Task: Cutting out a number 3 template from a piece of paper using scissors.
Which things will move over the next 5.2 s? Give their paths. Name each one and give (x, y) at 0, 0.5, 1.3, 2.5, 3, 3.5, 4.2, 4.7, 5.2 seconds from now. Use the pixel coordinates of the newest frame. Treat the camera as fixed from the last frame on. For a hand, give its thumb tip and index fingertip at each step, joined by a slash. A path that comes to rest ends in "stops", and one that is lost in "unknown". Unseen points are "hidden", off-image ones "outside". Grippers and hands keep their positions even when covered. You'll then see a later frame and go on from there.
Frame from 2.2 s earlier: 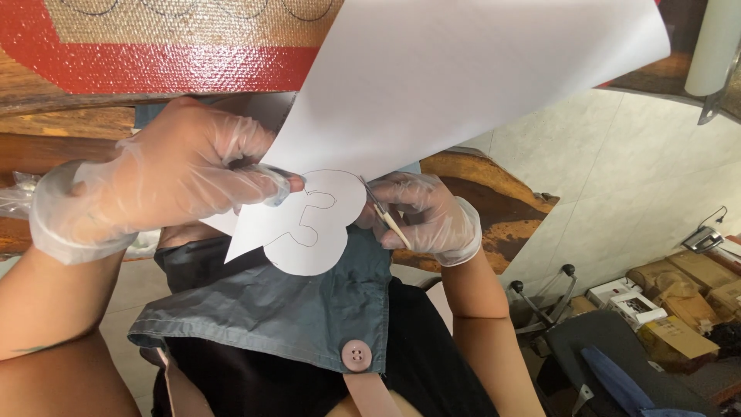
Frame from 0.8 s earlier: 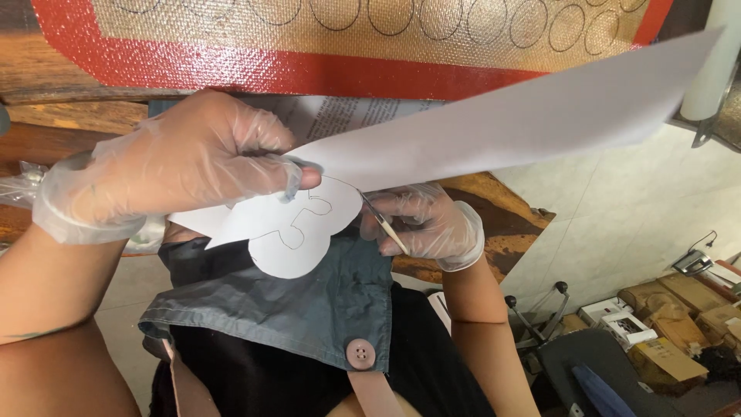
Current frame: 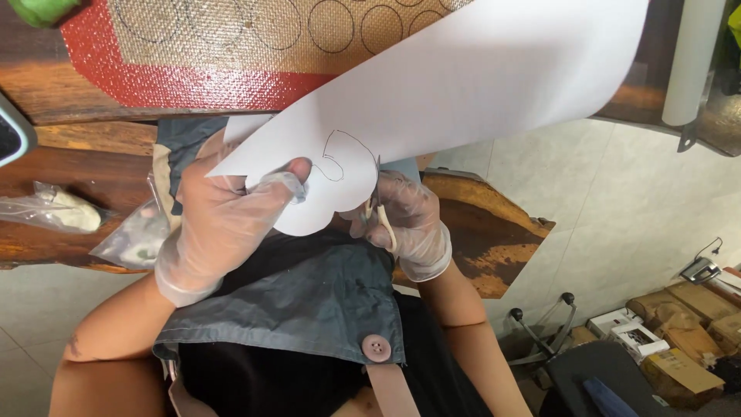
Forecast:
white paper with number 3 outline: (376, 122) (374, 128) (361, 140) (345, 163) (340, 168) (334, 173) (330, 178) (326, 177) (326, 182)
left hand: (299, 172)/(295, 140) (292, 174)/(287, 144) (283, 186)/(282, 153) (286, 191)/(289, 168) (291, 196)/(287, 182) (293, 193)/(294, 177) (294, 193)/(302, 174) (293, 192)/(296, 184) (290, 193)/(304, 180)
right hand: (371, 241)/(362, 186) (361, 243)/(361, 191) (367, 252)/(366, 197) (363, 249)/(360, 201) (369, 252)/(362, 202) stops

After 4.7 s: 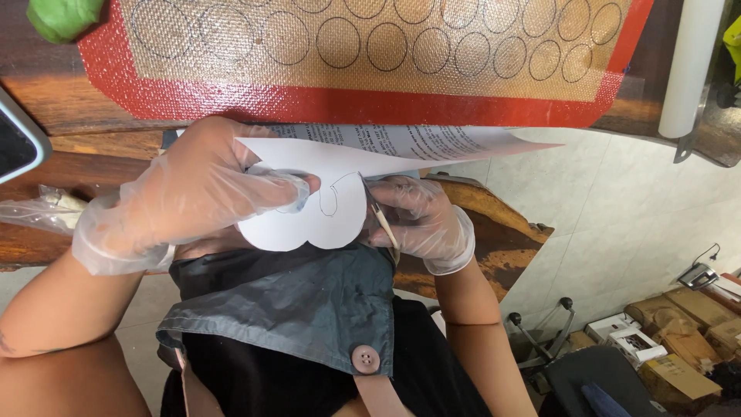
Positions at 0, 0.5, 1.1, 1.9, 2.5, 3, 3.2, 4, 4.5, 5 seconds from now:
white paper with number 3 outline: (331, 180) (331, 185) (342, 196) (346, 234) (341, 247) (389, 231) (419, 201) (323, 109) (340, 114) (360, 151)
small cream-handled scissors: (377, 212) (376, 211) (388, 217) (394, 237) (389, 224) (430, 212) (470, 203) (377, 231) (367, 240) (373, 252)
left hand: (299, 194)/(302, 187) (296, 195)/(310, 183) (310, 202)/(297, 192) (320, 225)/(326, 201) (325, 260)/(329, 230) (375, 243)/(370, 204) (387, 261)/(382, 173) (283, 143)/(257, 112) (282, 176)/(254, 112) (302, 181)/(284, 138)
right hand: (369, 249)/(366, 200) (369, 249)/(370, 200) (379, 255)/(378, 198) (379, 265)/(383, 211) (384, 254)/(380, 204) (402, 231)/(420, 189) (438, 217)/(466, 176) (346, 282)/(348, 199) (349, 282)/(342, 219) (361, 290)/(358, 234)

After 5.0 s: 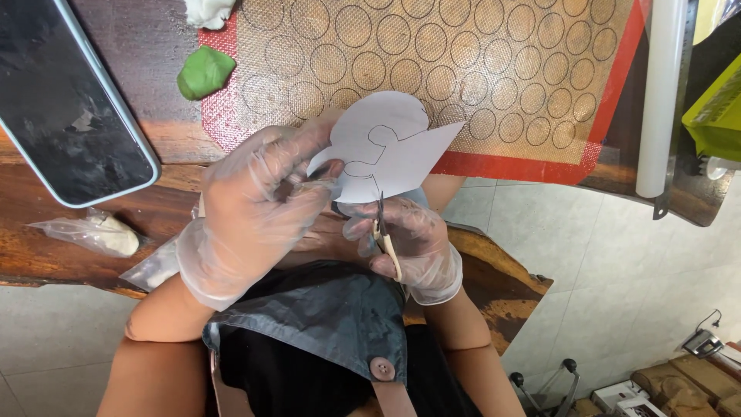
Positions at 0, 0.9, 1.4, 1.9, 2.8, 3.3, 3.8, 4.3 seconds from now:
white paper with number 3 outline: (380, 147) (378, 151) (375, 155) (377, 158) (376, 166) (382, 156) (387, 165) (389, 179)
small cream-handled scissors: (383, 234) (379, 235) (377, 234) (379, 238) (377, 233) (382, 227) (376, 230) (392, 246)
left hand: (335, 169)/(329, 132) (327, 176)/(328, 131) (328, 180)/(327, 133) (322, 181)/(327, 135) (330, 189)/(335, 143) (338, 216)/(331, 128) (335, 188)/(334, 173) (334, 186)/(321, 188)
right hand: (372, 266)/(372, 217) (365, 266)/(362, 221) (359, 263)/(362, 220) (377, 277)/(365, 226) (370, 269)/(374, 222) (374, 264)/(387, 212) (364, 266)/(362, 215) (408, 285)/(373, 238)

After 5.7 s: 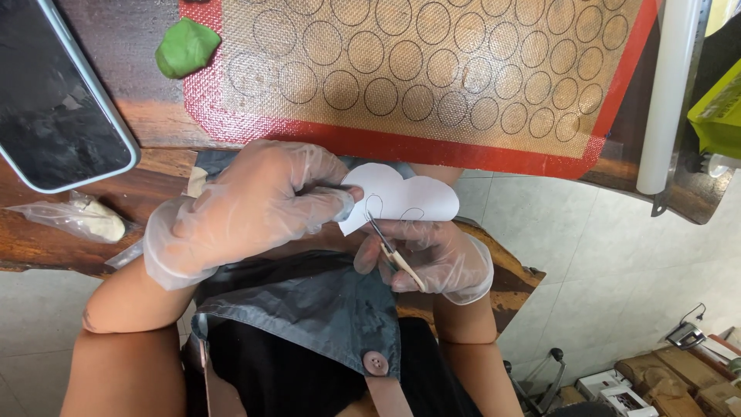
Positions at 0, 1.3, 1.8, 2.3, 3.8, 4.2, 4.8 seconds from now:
white paper with number 3 outline: (394, 197) (395, 194) (393, 193) (391, 190) (390, 181) (388, 183) (382, 181)
small cream-handled scissors: (389, 248) (388, 248) (386, 247) (384, 245) (377, 240) stops
right hand: (397, 293)/(379, 234) (394, 294)/(373, 234) (390, 289)/(374, 230) (389, 285)/(374, 226) (379, 279)/(372, 223) (373, 276)/(365, 222) (367, 275)/(359, 215)

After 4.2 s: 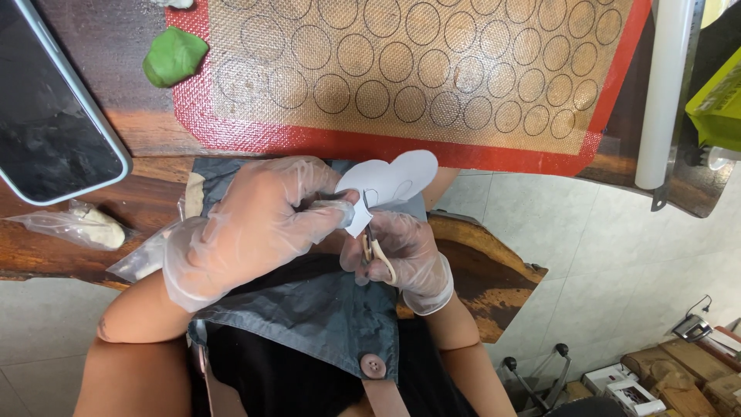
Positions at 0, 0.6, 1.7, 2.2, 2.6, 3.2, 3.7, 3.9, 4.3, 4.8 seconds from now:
white paper with number 3 outline: (382, 185) (377, 183) (368, 185) (366, 182) (362, 181) (360, 205) (364, 196) (364, 193) (361, 191) (369, 186)
small cream-handled scissors: (372, 241) (370, 244) (369, 249) (369, 247) (368, 247) (358, 280) (360, 266) (360, 264) stops
left hand: (341, 212)/(341, 196) (348, 212)/(331, 204) (329, 205)/(333, 194) (330, 211)/(332, 198) (329, 215)/(327, 202) (330, 209)/(327, 196) (331, 209)/(326, 188) (330, 206)/(321, 195) stops
right hand: (370, 278)/(361, 225) (364, 277)/(355, 218) (371, 283)/(362, 219) (371, 278)/(359, 226) (368, 276)/(356, 233) (340, 300)/(339, 243) (364, 298)/(346, 244) (365, 300)/(354, 240) (367, 297)/(354, 237) (363, 291)/(358, 229)

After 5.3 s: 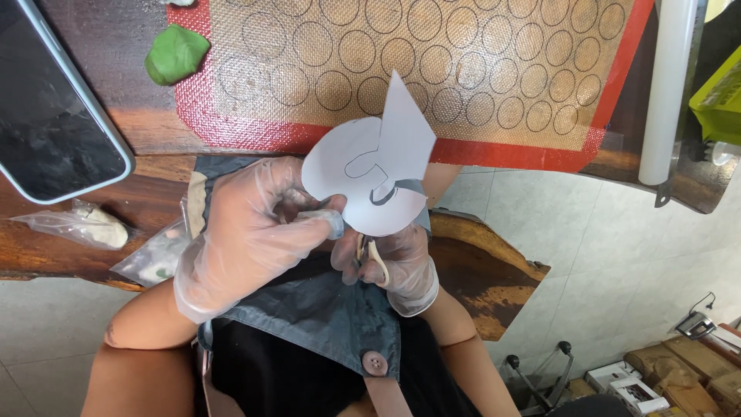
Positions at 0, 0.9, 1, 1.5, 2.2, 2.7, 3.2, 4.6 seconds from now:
left hand: (331, 212)/(324, 187) (330, 204)/(327, 185) (328, 207)/(328, 188) (333, 213)/(333, 188) (339, 226)/(339, 203) (343, 217)/(343, 195) (344, 216)/(341, 198) (321, 187)/(318, 172)
right hand: (393, 216)/(339, 195) (365, 280)/(365, 232) (364, 280)/(366, 234) (391, 235)/(338, 199) (388, 226)/(328, 210) (361, 271)/(365, 223) (360, 271)/(367, 209) (361, 282)/(361, 228)

